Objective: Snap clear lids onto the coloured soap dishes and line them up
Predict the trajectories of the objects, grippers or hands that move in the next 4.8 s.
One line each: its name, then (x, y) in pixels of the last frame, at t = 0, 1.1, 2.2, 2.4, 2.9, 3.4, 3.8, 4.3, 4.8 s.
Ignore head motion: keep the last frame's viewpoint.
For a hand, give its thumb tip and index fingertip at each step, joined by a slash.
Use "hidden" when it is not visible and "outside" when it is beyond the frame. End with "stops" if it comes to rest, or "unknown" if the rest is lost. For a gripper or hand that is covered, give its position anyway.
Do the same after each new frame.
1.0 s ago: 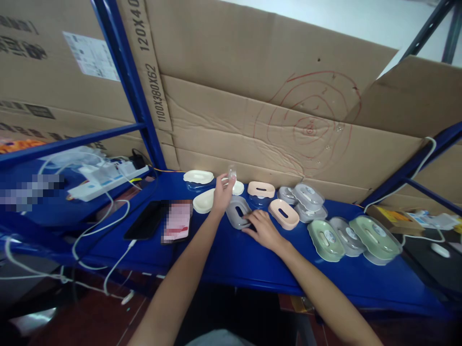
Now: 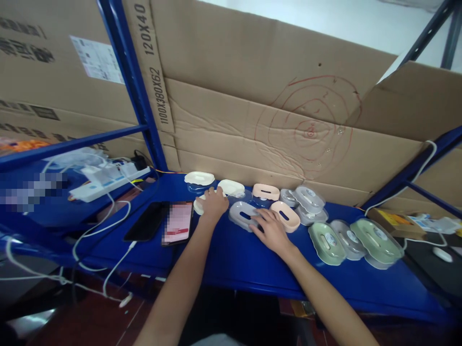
grey slotted soap tray: (244, 215) (249, 211) (252, 214) (254, 215) (254, 216) (250, 218) (245, 222) stops
cream soap dish base: (202, 205) (233, 216) (246, 222) (251, 224) (251, 225) (248, 228) hidden hidden hidden
clear lid with sticker: (235, 199) (235, 199) (235, 199) (235, 199) (235, 199) (235, 199) (240, 201) (241, 199) (248, 209)
left hand: (224, 197)/(223, 190) (237, 192)/(238, 186) (253, 216)/(253, 212) (249, 229)/(253, 217) (242, 227)/(250, 220) (242, 233)/(246, 225) (236, 205)/(241, 202) (235, 208)/(237, 203) (245, 194)/(248, 196)
right hand: (250, 227)/(249, 218) (252, 221)/(246, 218) (254, 230)/(250, 218) (256, 226)/(252, 217) (257, 229)/(253, 221) (253, 231)/(249, 225) (253, 227)/(251, 228) (256, 224)/(252, 223) (256, 224)/(253, 209)

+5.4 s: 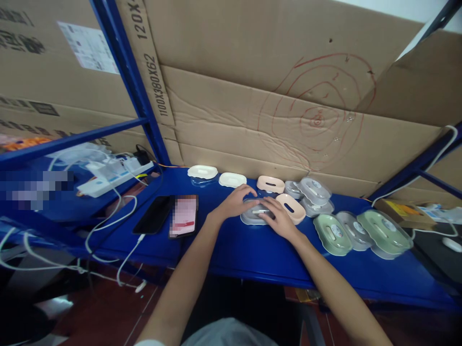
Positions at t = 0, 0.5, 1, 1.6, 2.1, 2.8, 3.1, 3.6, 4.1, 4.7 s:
grey slotted soap tray: (254, 214) (257, 209) (257, 209) (256, 208) (253, 201) (249, 193) stops
pink slotted soap tray: (271, 185) (271, 185) (271, 185) (271, 185) (271, 185) (271, 185) (275, 194) (270, 205) (270, 208) (258, 227)
cream soap dish base: (232, 180) (232, 180) (232, 180) (232, 180) (232, 180) (232, 180) (232, 180) (232, 180) (232, 180) (224, 188)
clear lid with sticker: (255, 209) (258, 204) (256, 204) (255, 203) (253, 197) (249, 190) stops
clear lid with sticker: (267, 194) (267, 194) (267, 194) (267, 194) (267, 194) (260, 227) (262, 232) (255, 228) (278, 204) (278, 204)
left hand: (257, 204)/(257, 199) (251, 216)/(255, 205) (253, 218)/(256, 205) (257, 217)/(254, 193) unknown
right hand: (259, 216)/(257, 201) (261, 220)/(258, 201) (261, 218)/(257, 201) (262, 217)/(257, 200) (262, 210)/(263, 196) (266, 232)/(261, 230) (279, 211)/(268, 202) (266, 215)/(266, 213) (268, 213)/(267, 214) (249, 240)/(250, 239)

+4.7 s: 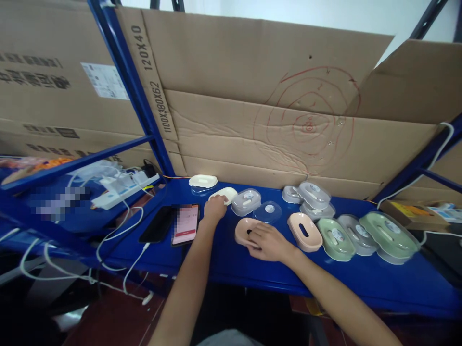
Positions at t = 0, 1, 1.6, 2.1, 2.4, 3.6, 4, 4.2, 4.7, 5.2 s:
pink slotted soap tray: (250, 232) (249, 225) (249, 246) (241, 235) (242, 227) (242, 209) (247, 200) (248, 204) (244, 202) (238, 227)
cream soap dish base: (224, 196) (242, 238) hidden hidden hidden hidden hidden hidden hidden hidden
clear lid with sticker: (268, 211) (268, 211) (270, 212) (249, 222) (247, 228) (245, 225) (248, 220) (247, 224) (245, 221) (241, 227)
left hand: (230, 205)/(227, 200) (237, 240)/(242, 230) (242, 262)/(243, 256) (242, 255)/(238, 225) (244, 255)/(242, 234) (242, 264)/(241, 230) (243, 260)/(241, 228) (241, 271)/(240, 234) (241, 259)/(239, 229) (241, 248)/(242, 225)
right hand: (249, 246)/(249, 246) (247, 244)/(237, 235) (260, 226)/(264, 218) (265, 241)/(258, 224) (264, 253)/(254, 237) (256, 268)/(246, 242) (256, 260)/(246, 237) (254, 272)/(245, 245) (254, 260)/(244, 239) (255, 227)/(249, 214)

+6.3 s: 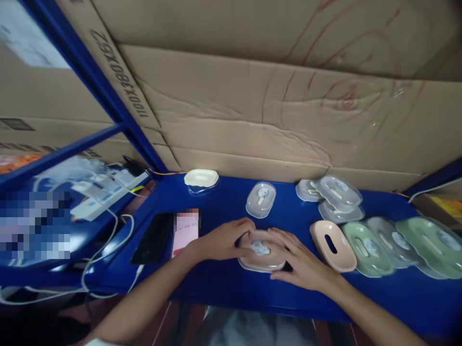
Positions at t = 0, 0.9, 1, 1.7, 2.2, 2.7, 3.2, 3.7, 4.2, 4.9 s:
pink slotted soap tray: (261, 252) (288, 215) (287, 215) (288, 215) (263, 247) (261, 230) (260, 230) (264, 227) (265, 226) (262, 224)
clear lid with sticker: (261, 248) (290, 211) (287, 206) (287, 206) (261, 233) (256, 225) (260, 226) (264, 224) stops
left hand: (257, 256)/(256, 237) (215, 202)/(211, 190) (216, 201)/(211, 188) (233, 211)/(236, 204) (257, 263)/(268, 225) (250, 241)/(262, 226) (251, 245)/(263, 224) (252, 243)/(262, 223) (256, 243)/(264, 222) (254, 238)/(261, 218)
right hand: (272, 276)/(261, 245) (286, 230)/(292, 206) (279, 238)/(275, 218) (286, 219)/(292, 202) (271, 248)/(262, 229) (277, 246)/(276, 215) (275, 246)/(269, 221) (274, 244)/(267, 222) (274, 242)/(267, 220) (273, 238)/(266, 217)

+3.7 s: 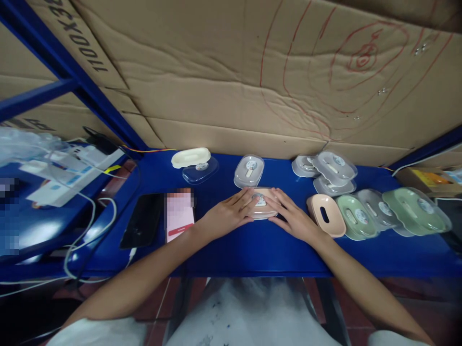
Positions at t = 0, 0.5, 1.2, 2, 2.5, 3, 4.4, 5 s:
pink slotted soap tray: (261, 204) (261, 203) (258, 201) (283, 170) stops
pink slotted soap tray: (326, 215) (326, 215) (326, 215) (321, 214) (278, 193) (278, 194) (277, 213) (252, 215)
cream soap dish base: (191, 158) (191, 158) (191, 158) (191, 158) (191, 158) (192, 160) (259, 228) (246, 228)
clear lid with sticker: (261, 201) (261, 200) (259, 198) (283, 166) stops
clear lid with sticker: (200, 170) (200, 170) (200, 170) (226, 188) (241, 202) (242, 195) stops
left hand: (250, 219)/(260, 199) (254, 219)/(262, 198) (253, 214)/(259, 195) (224, 200)/(224, 193) (231, 215)/(239, 200) (195, 176)/(194, 160) (251, 246)/(262, 222) (232, 232)/(254, 200)
right hand: (272, 218)/(265, 198) (272, 216)/(266, 196) (271, 213)/(264, 193) (308, 206)/(318, 190) (284, 211)/(272, 200) (280, 209)/(274, 199) (279, 222)/(278, 216) (267, 229)/(253, 221)

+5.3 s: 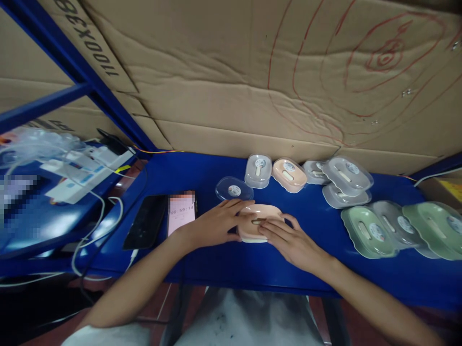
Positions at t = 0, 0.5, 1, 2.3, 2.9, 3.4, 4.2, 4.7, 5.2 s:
grey slotted soap tray: (258, 172) (258, 172) (258, 172) (258, 172) (258, 172) (247, 173) (245, 175) (250, 174) (253, 170)
pink slotted soap tray: (289, 175) (289, 175) (289, 175) (289, 175) (288, 181) (280, 177) (279, 178) (285, 163) (289, 170)
pink slotted soap tray: (259, 222) (260, 221) (257, 218) (243, 207) (239, 204) stops
clear lid with sticker: (258, 169) (258, 169) (258, 169) (258, 169) (258, 169) (247, 170) (244, 170) (236, 164) hidden
clear lid with sticker: (289, 171) (289, 171) (289, 171) (289, 171) (290, 178) (282, 172) (284, 167) (284, 157) (283, 157)
clear lid with sticker: (234, 191) (237, 193) (257, 210) (242, 203) (239, 201) stops
left hand: (239, 236)/(258, 218) (223, 203)/(243, 189) (247, 217)/(249, 204) (242, 219)/(238, 204) (234, 192)/(238, 190) (232, 175)/(246, 166) (237, 165)/(240, 162) (255, 181)/(253, 173) (246, 171)/(250, 169)
right hand: (271, 240)/(256, 231) (274, 239)/(257, 230) (272, 232)/(278, 199) (281, 212)/(279, 188) (290, 189)/(277, 176) (281, 184)/(268, 170) (283, 188)/(275, 184) (295, 166)/(286, 162) unknown

